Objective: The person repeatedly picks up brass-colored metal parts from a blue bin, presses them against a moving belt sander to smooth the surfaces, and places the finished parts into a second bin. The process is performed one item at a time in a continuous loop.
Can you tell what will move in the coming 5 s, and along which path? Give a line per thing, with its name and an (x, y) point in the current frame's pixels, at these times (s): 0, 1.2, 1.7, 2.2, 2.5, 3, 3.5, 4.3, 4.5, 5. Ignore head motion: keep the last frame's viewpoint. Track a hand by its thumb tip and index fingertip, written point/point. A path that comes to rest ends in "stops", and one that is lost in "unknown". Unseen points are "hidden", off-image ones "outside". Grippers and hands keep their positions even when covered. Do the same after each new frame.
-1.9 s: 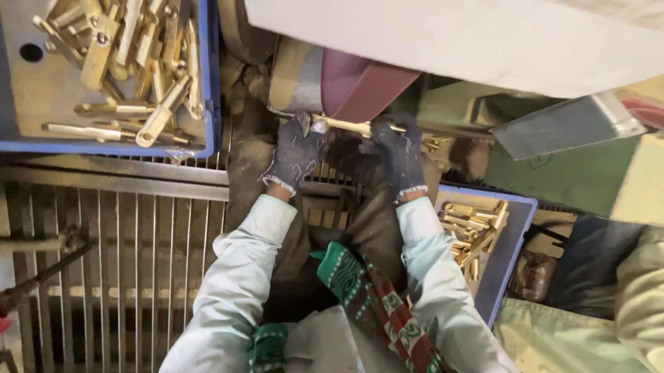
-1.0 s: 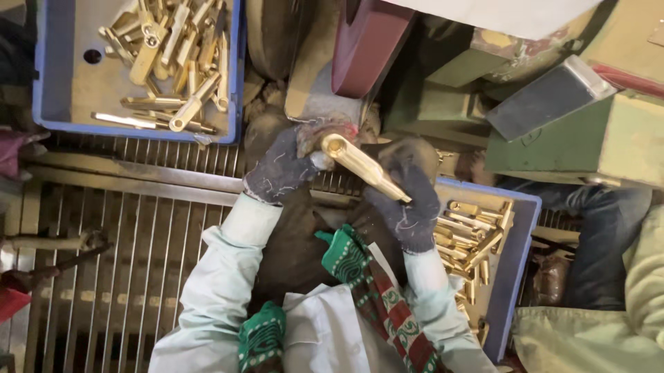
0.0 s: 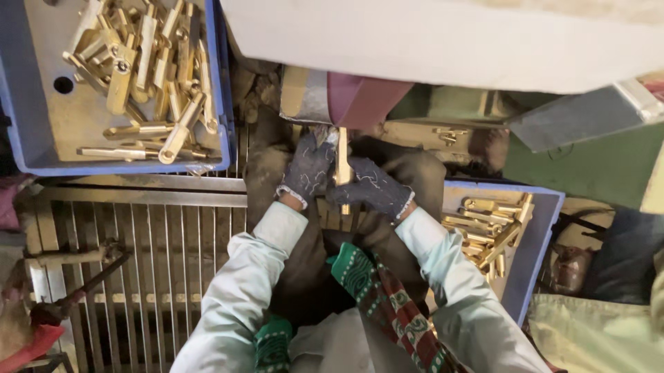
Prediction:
brass handle with eye hole: (343, 166) (345, 169) (345, 165) (313, 216) (163, 165) hidden hidden hidden hidden hidden
brass handle with eye hole: hidden hidden hidden hidden hidden hidden (389, 219) (354, 137) (360, 135) (332, 179)
left hand: (331, 141)/(334, 133) (344, 153)/(356, 138) (339, 139)/(348, 136) (286, 210)/(317, 188) (137, 163)/(162, 144) (232, 170)/(253, 173) (346, 233)/(347, 198) (320, 136)/(318, 137) (329, 138)/(320, 141) (306, 197)/(303, 153)
right hand: (335, 193)/(332, 181) (325, 209)/(334, 181) (336, 191)/(331, 188) (321, 264)/(332, 227) (445, 235)/(458, 235) (443, 244)/(455, 238) (430, 223)/(445, 195) (379, 135)/(382, 124) (385, 131)/(390, 121) (342, 200)/(352, 169)

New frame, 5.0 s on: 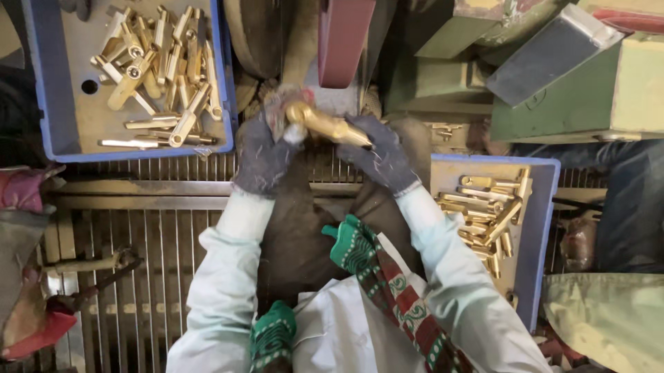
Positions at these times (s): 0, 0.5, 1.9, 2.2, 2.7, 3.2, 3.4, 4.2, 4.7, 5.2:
brass handle with eye hole: (329, 125) (321, 94) (349, 98) (342, 99) (347, 98) (377, 118) (382, 106) (364, 96) (352, 94) (358, 111)
left hand: (302, 128)/(300, 98) (300, 74)/(299, 72) (312, 102)/(303, 108) (312, 101)/(314, 103) (318, 101)/(321, 97) (343, 127)/(346, 100) (346, 110)/(351, 98) (336, 95)/(333, 98) (321, 99)/(323, 102) (317, 117)/(323, 96)
right hand: (341, 154)/(349, 123) (329, 123)/(331, 122) (371, 96)/(376, 83) (365, 92)/(370, 84) (366, 89)/(372, 78) (396, 133)/(409, 107) (403, 118)/(408, 102) (386, 91)/(393, 82) (372, 89)/(380, 76) (372, 127)/(386, 103)

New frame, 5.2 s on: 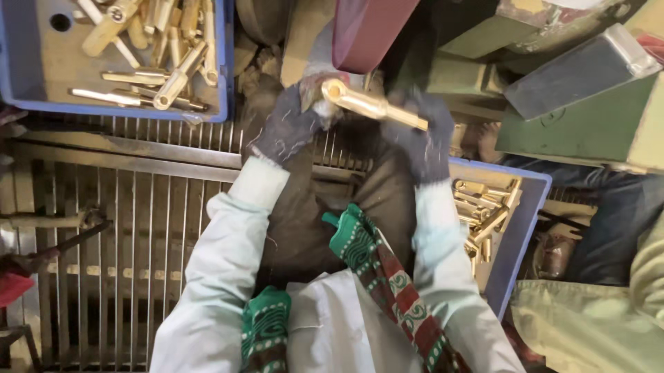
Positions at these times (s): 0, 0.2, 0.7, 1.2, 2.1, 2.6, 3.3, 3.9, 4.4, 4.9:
brass handle with eye hole: (373, 105) (365, 159) (388, 93) (377, 100) (350, 127) (359, 125) (361, 124) (353, 110) (237, 107) hidden
left hand: (331, 105)/(339, 84) (333, 160)/(346, 122) (344, 92)/(340, 77) (341, 98)/(342, 84) (340, 106)/(343, 90) (335, 116)/(344, 97) (357, 108)/(363, 97) (340, 99)/(345, 93) (221, 102)/(236, 85) (196, 90)/(213, 77)
right hand: (385, 122)/(402, 99) (368, 180)/(385, 151) (401, 107)/(419, 90) (388, 119)/(400, 97) (341, 149)/(339, 138) (358, 139)/(350, 134) (339, 168)/(348, 133) (348, 116)/(339, 117) (391, 197)/(403, 170) (409, 234)/(416, 218)

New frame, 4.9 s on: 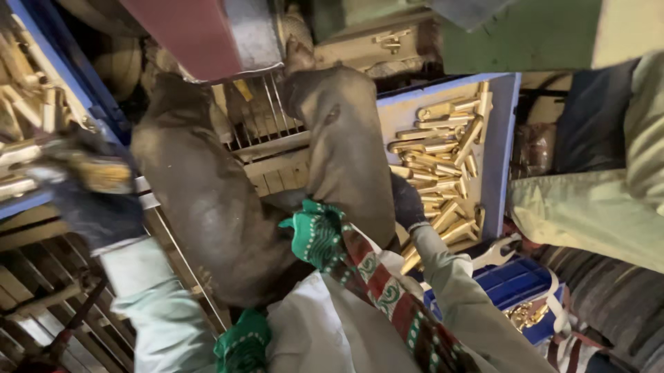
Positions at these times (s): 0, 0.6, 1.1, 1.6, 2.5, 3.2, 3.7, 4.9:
brass handle with eye hole: hidden hidden (381, 130) (250, 88) (245, 130) (212, 64) (215, 67) (239, 64)
left hand: (44, 171)/(64, 137) (82, 181)/(97, 137) (289, 174)/(271, 128) (218, 118)/(215, 93) (209, 155)/(191, 113) (177, 44)/(169, 37) (178, 56)/(171, 51) (201, 78)/(206, 78)
right hand: (384, 188)/(387, 168) (389, 169)/(391, 161) (429, 148)/(423, 111) (282, 83)/(283, 61) (280, 143)/(282, 107) (229, 101)/(233, 100) (228, 103)/(234, 87) (263, 60)/(262, 36)

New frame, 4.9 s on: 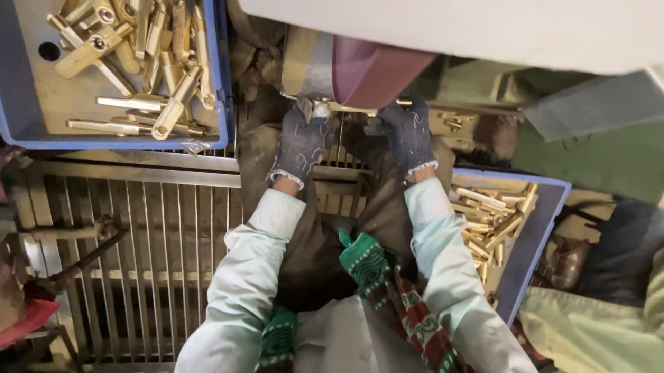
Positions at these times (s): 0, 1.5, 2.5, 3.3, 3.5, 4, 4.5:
brass handle with eye hole: (358, 107) (387, 113) (376, 102) (368, 173) (364, 166) (347, 147) (354, 143)
left hand: (325, 107)/(326, 107) (355, 113)/(352, 113) (337, 106)/(332, 96) (336, 195)/(341, 152) (352, 201)/(363, 165) (346, 122)/(345, 115) (343, 136)/(346, 120)
right hand: (379, 110)/(385, 93) (412, 121)/(421, 106) (399, 107)/(418, 88) (377, 217)/(398, 192) (360, 214)/(376, 171) (342, 182)/(337, 158) (355, 176)/(348, 160)

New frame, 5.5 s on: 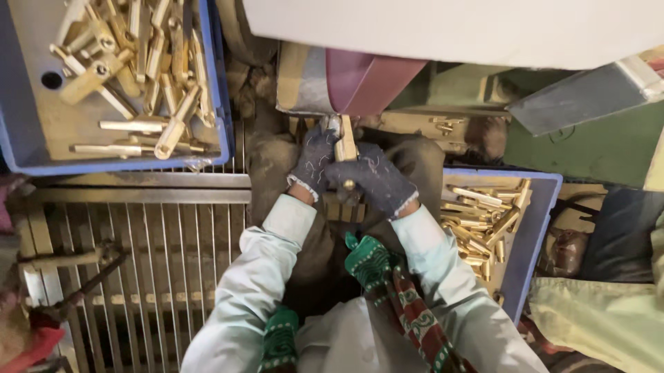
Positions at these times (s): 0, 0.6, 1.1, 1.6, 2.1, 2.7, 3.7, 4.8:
brass handle with eye hole: (347, 148) (168, 137) (71, 93) (71, 93) (71, 93) (71, 93) hidden hidden
brass handle with eye hole: hidden hidden (474, 195) (355, 192) (349, 111) (352, 95) (319, 95) (350, 146)
left hand: (336, 122)/(346, 117) (115, 139)/(125, 115) (192, 119)/(214, 102) (333, 209)/(338, 164) (313, 125)/(313, 108) (325, 97)/(321, 97) (297, 69)/(290, 50) (308, 159)/(304, 119)
right hand: (333, 171)/(333, 171) (416, 183)/(430, 165) (468, 204)/(475, 200) (378, 222)/(384, 190) (379, 121)/(378, 104) (378, 92)/(381, 80) (328, 129)/(327, 123) (383, 164)/(388, 127)

